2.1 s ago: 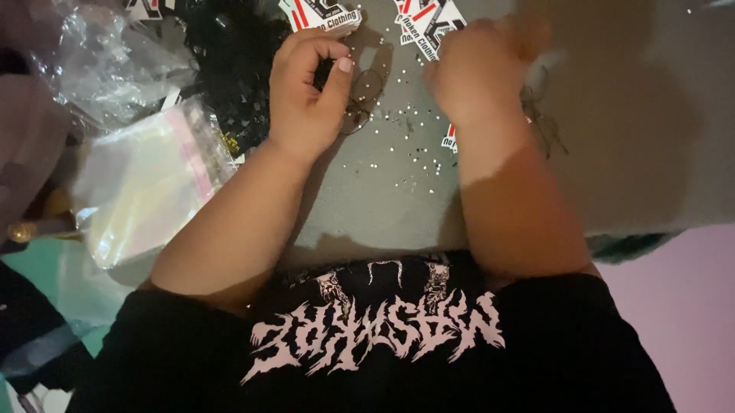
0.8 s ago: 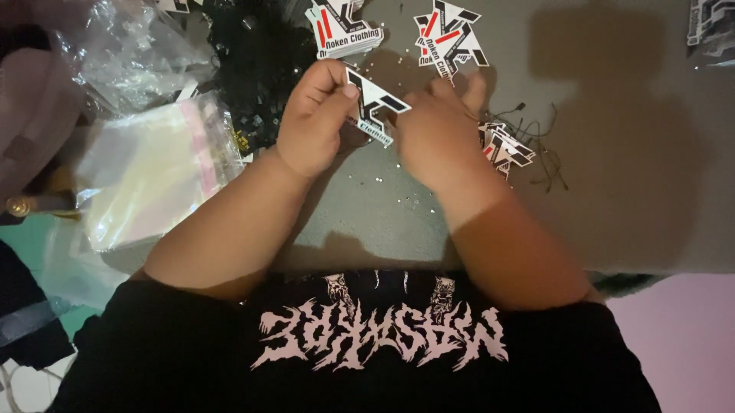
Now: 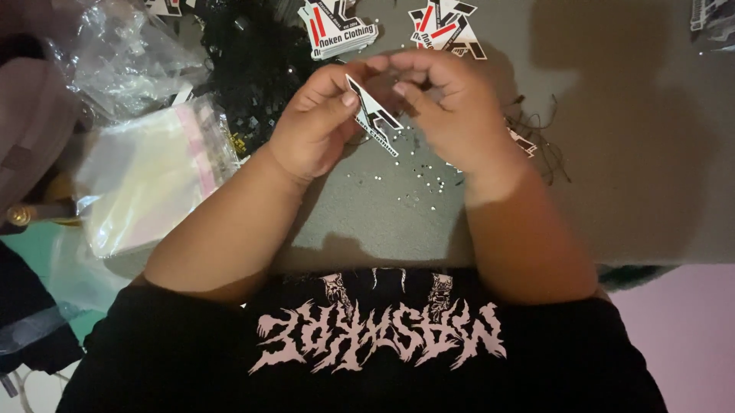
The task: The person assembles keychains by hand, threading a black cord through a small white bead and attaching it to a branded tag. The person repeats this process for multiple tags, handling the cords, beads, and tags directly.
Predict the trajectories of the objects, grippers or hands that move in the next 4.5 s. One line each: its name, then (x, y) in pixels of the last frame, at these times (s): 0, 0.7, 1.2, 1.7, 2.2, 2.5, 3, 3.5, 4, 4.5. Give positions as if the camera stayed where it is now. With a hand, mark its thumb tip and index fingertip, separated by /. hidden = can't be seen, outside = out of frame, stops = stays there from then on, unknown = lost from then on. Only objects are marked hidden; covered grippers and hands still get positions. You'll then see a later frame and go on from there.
Noken Clothing logo tag: (371, 114) (318, 64) (314, 64) (351, 86) (377, 103) (381, 103) (381, 103) (378, 105) (377, 109) (381, 115)
thin black cord: (388, 92) (385, 80) (420, 54) (467, 52) (389, 92) (390, 92) (388, 84) hidden hidden hidden
left hand: (358, 100)/(360, 98) (295, 53)/(299, 53) (289, 51)/(295, 54) (333, 71)/(332, 82) (370, 103)/(364, 91) (376, 112)/(371, 92) (378, 111)/(370, 90) (376, 116)/(372, 105) (366, 99)/(365, 84) (373, 106)/(373, 90)
right hand: (394, 91)/(389, 60) (412, 88)/(409, 93) (462, 42)/(468, 48) (489, 38)/(494, 15) (400, 92)/(389, 76) (398, 91)/(394, 86) (398, 84)/(395, 86) (400, 96)/(391, 91) (428, 84)/(408, 73) (398, 90)/(387, 94)

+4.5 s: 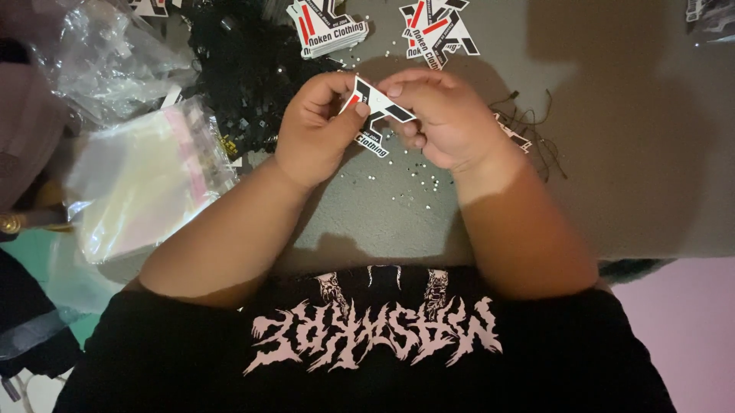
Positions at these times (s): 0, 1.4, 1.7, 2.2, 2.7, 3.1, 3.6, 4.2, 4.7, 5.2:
Noken Clothing logo tag: (372, 115) (372, 134) (367, 144) (386, 130) (375, 115) (390, 128) (356, 101) (333, 82) (370, 125) (319, 80)
thin black cord: hidden hidden hidden hidden hidden hidden (383, 85) (398, 75) (394, 71) (389, 66)
left hand: (364, 106)/(363, 91) (371, 123)/(369, 113) (369, 134)/(370, 119) (377, 124)/(381, 107) (365, 108)/(368, 100) (385, 122)/(386, 124) (340, 91)/(341, 87) (319, 67)/(312, 84) (363, 110)/(361, 112) (301, 62)/(299, 68)
right hand: (389, 90)/(378, 94) (384, 112)/(387, 125) (381, 116)/(380, 123) (384, 104)/(378, 79) (394, 106)/(387, 95) (389, 100)/(382, 97) (396, 87)/(393, 81) (457, 55)/(470, 73) (376, 114)/(371, 109) (423, 71)/(429, 81)

